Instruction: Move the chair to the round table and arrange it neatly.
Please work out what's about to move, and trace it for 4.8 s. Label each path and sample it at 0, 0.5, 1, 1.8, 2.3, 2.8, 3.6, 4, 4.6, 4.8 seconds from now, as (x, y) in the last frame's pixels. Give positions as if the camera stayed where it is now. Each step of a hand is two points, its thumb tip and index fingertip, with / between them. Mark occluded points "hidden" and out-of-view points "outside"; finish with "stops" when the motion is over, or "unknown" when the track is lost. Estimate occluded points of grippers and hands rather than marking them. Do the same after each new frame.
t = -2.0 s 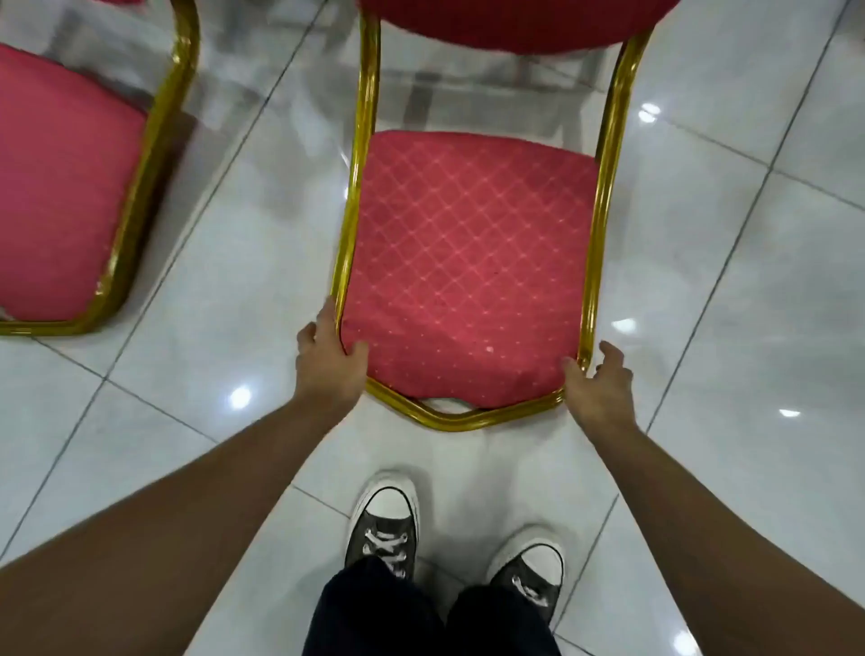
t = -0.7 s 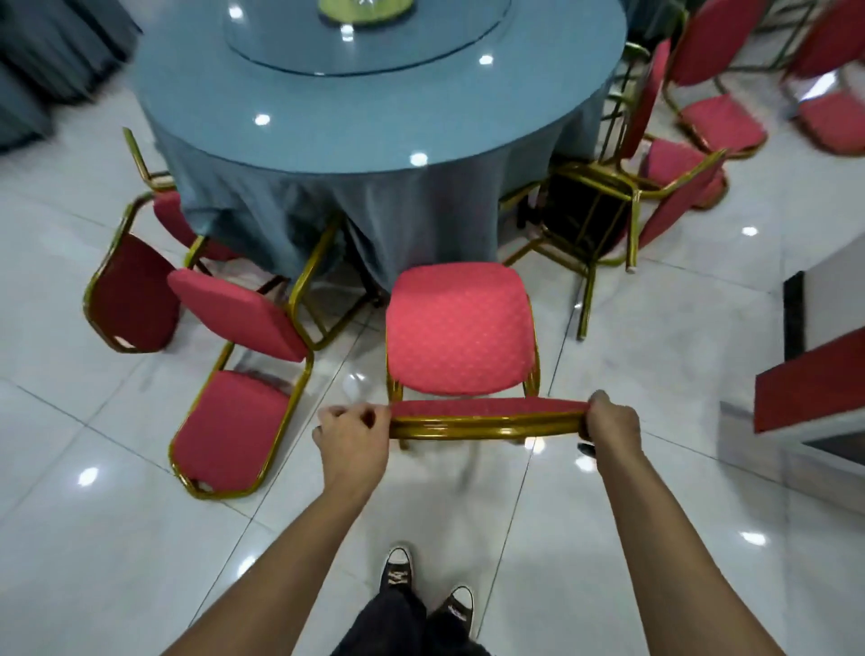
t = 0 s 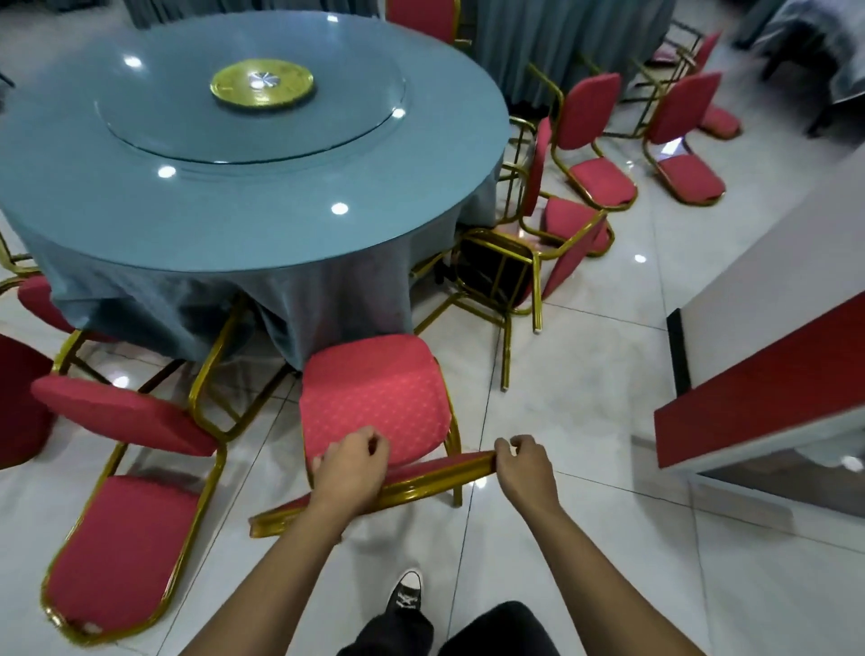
red banquet chair with gold frame: (514, 268) (514, 268) (514, 268) (514, 268) (514, 268) (522, 272) (572, 197) (599, 194) (594, 228) (598, 232)
left hand: (382, 437)/(387, 452) (613, 316)/(616, 318) (696, 226)/(700, 228) (670, 133)/(672, 134) (632, 177)/(627, 176) (585, 231)/(584, 228) (636, 155)/(630, 151) (679, 157)/(668, 156) (698, 212)/(683, 198) (705, 221)/(689, 207)
right hand: (503, 439)/(509, 445) (661, 317)/(659, 303) (736, 230)/(733, 219) (699, 141)/(694, 137) (643, 178)/(637, 178) (607, 228)/(604, 224) (659, 144)/(662, 127) (685, 121)/(689, 107) (684, 164)/(673, 163) (702, 173)/(689, 173)

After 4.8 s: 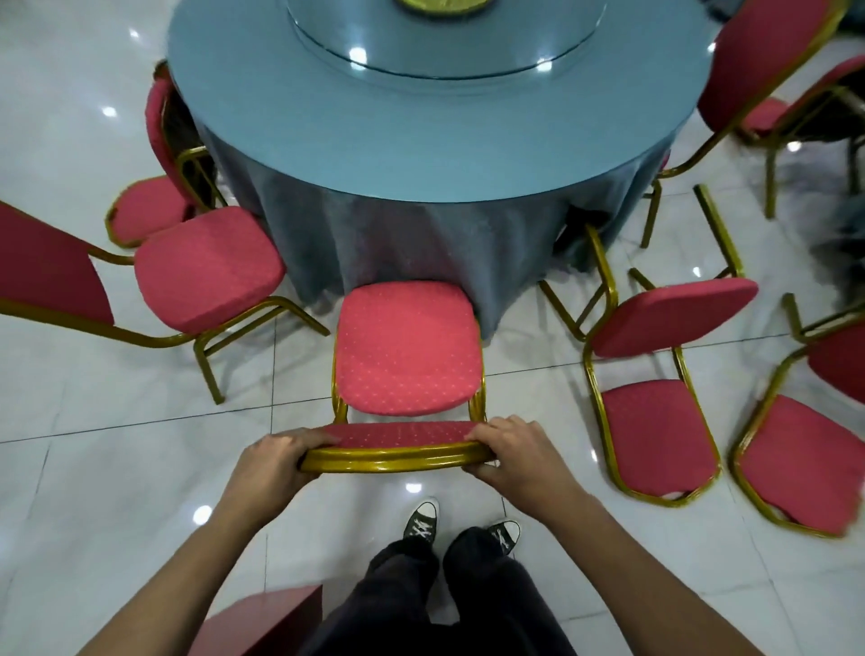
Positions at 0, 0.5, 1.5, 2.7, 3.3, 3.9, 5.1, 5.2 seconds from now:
red banquet chair with gold frame: (408, 376) (360, 379) stops
red banquet chair with gold frame: (655, 358) (655, 358) (655, 358) (655, 358) (647, 418) (728, 385) (617, 317) (604, 313)
left hand: (321, 474)/(341, 438) (573, 456)/(578, 432) outside (696, 480)/(686, 470) (647, 474)/(623, 457) (820, 496)/(781, 493) (842, 346)/(780, 335) (817, 333)/(771, 333)
right hand: (461, 461)/(464, 442) (597, 433)/(586, 415) outside (735, 463)/(728, 459) (713, 444)/(715, 442) outside outside outside

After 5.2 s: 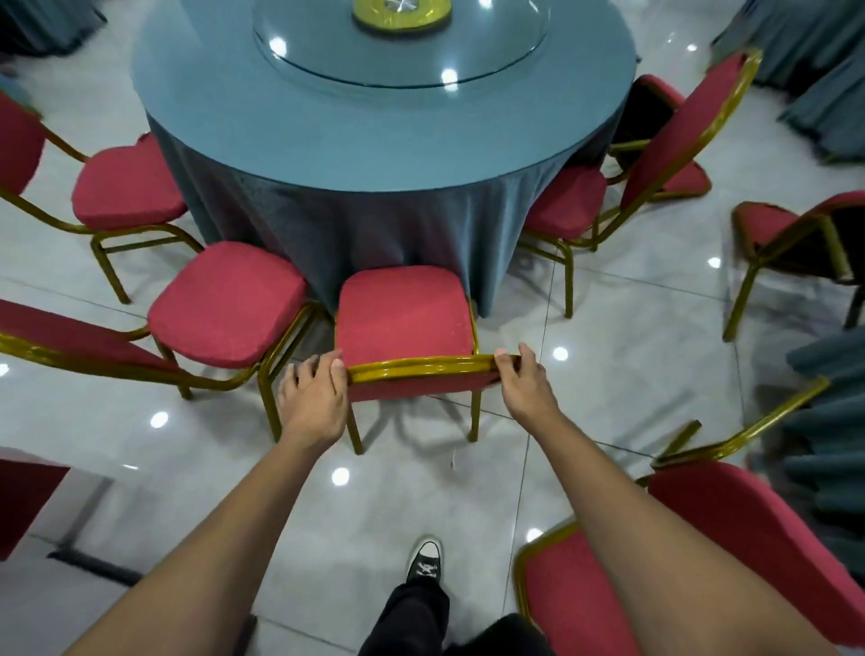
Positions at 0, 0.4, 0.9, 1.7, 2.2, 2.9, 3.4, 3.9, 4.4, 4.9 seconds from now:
red banquet chair with gold frame: (406, 338) (419, 350) stops
left hand: (333, 362)/(335, 357) (506, 309)/(508, 308) (691, 212)/(690, 211) outside outside outside outside outside outside (743, 125)/(733, 130)
right hand: (501, 348)/(522, 341) (582, 320)/(597, 299) (757, 208)/(761, 192) outside outside outside outside outside outside (706, 110)/(699, 112)

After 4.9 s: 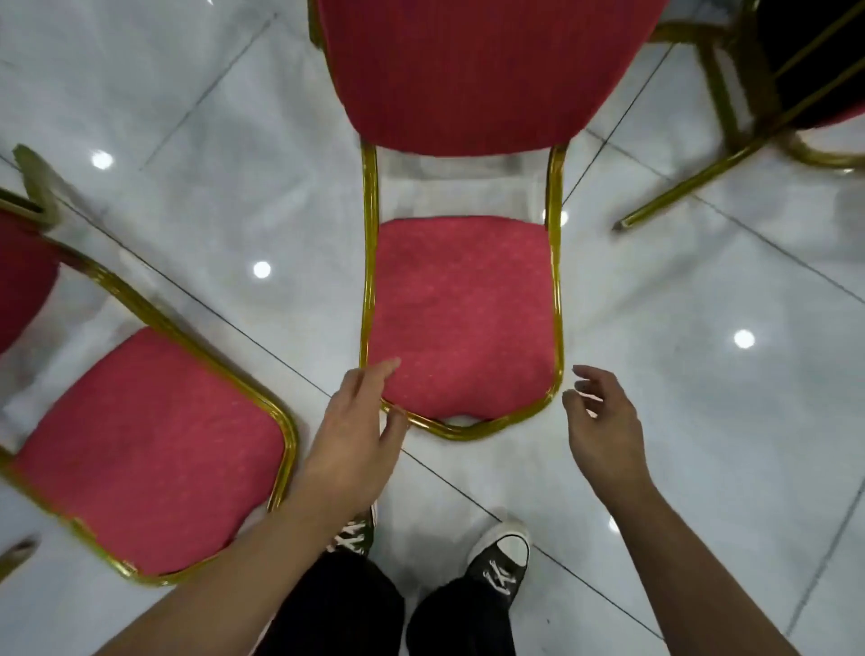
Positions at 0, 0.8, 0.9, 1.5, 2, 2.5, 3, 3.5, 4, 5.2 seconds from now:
red banquet chair with gold frame: (466, 203) (456, 223) (460, 188) (480, 126) outside outside outside stops
red banquet chair with gold frame: (797, 74) (797, 74) (797, 74) (797, 74) (797, 74) (797, 74) (797, 74) (797, 74) (797, 74) (682, 93)
left hand: (398, 402)/(397, 354) (358, 381)/(314, 332) (327, 385)/(276, 330) unknown
right hand: (567, 390)/(570, 368) (559, 363)/(578, 372) (589, 370)/(604, 374) unknown

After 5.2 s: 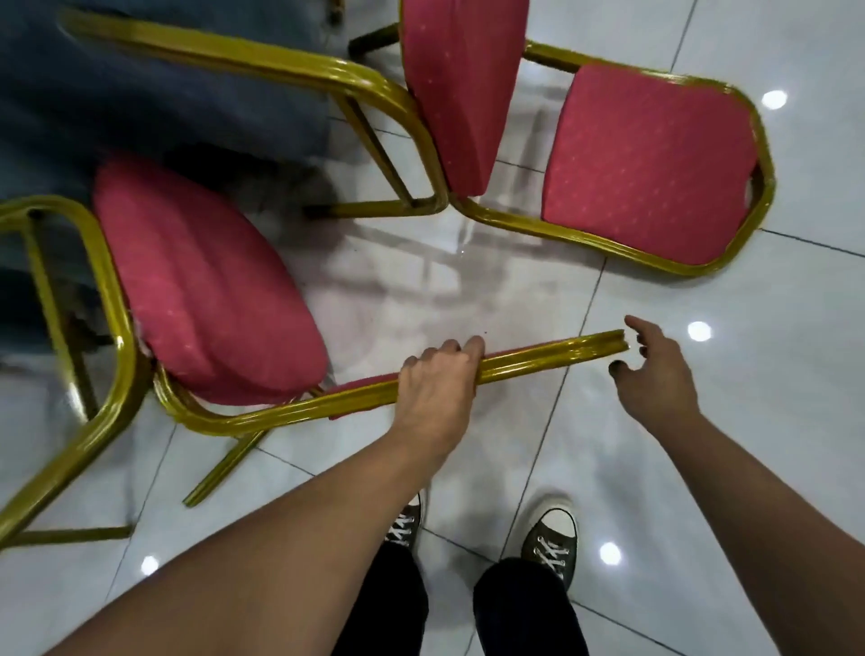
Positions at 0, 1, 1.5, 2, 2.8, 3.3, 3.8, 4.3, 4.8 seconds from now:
red banquet chair with gold frame: (250, 338) (67, 399) (7, 520) (34, 472) (88, 432) stops
red banquet chair with gold frame: (541, 142) (541, 142) (541, 142) (541, 142) (541, 142) (541, 142) (541, 142) (541, 142) (576, 139)

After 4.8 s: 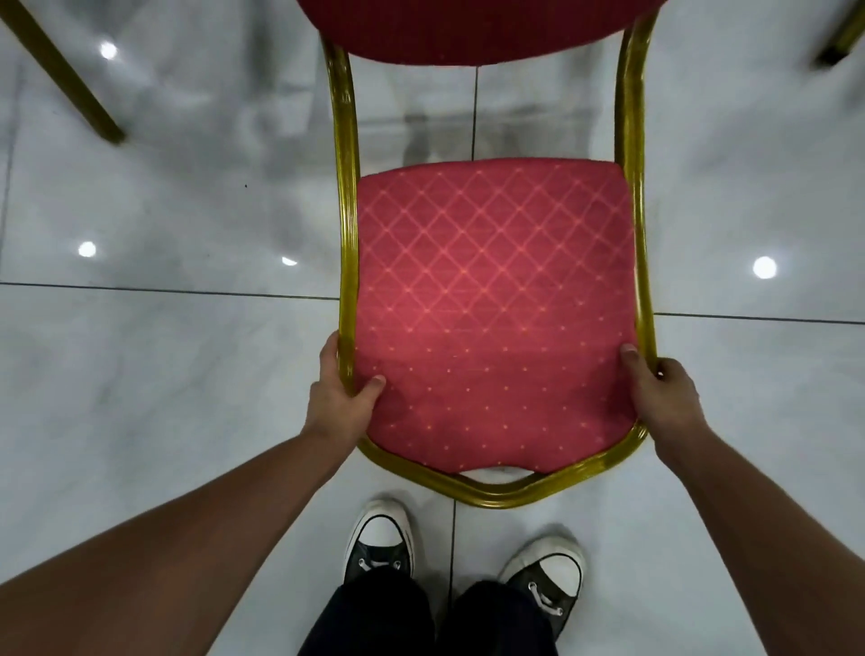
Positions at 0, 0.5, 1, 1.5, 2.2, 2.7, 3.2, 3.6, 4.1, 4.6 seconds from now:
red banquet chair with gold frame: (489, 189) hidden hidden hidden outside outside outside outside hidden hidden

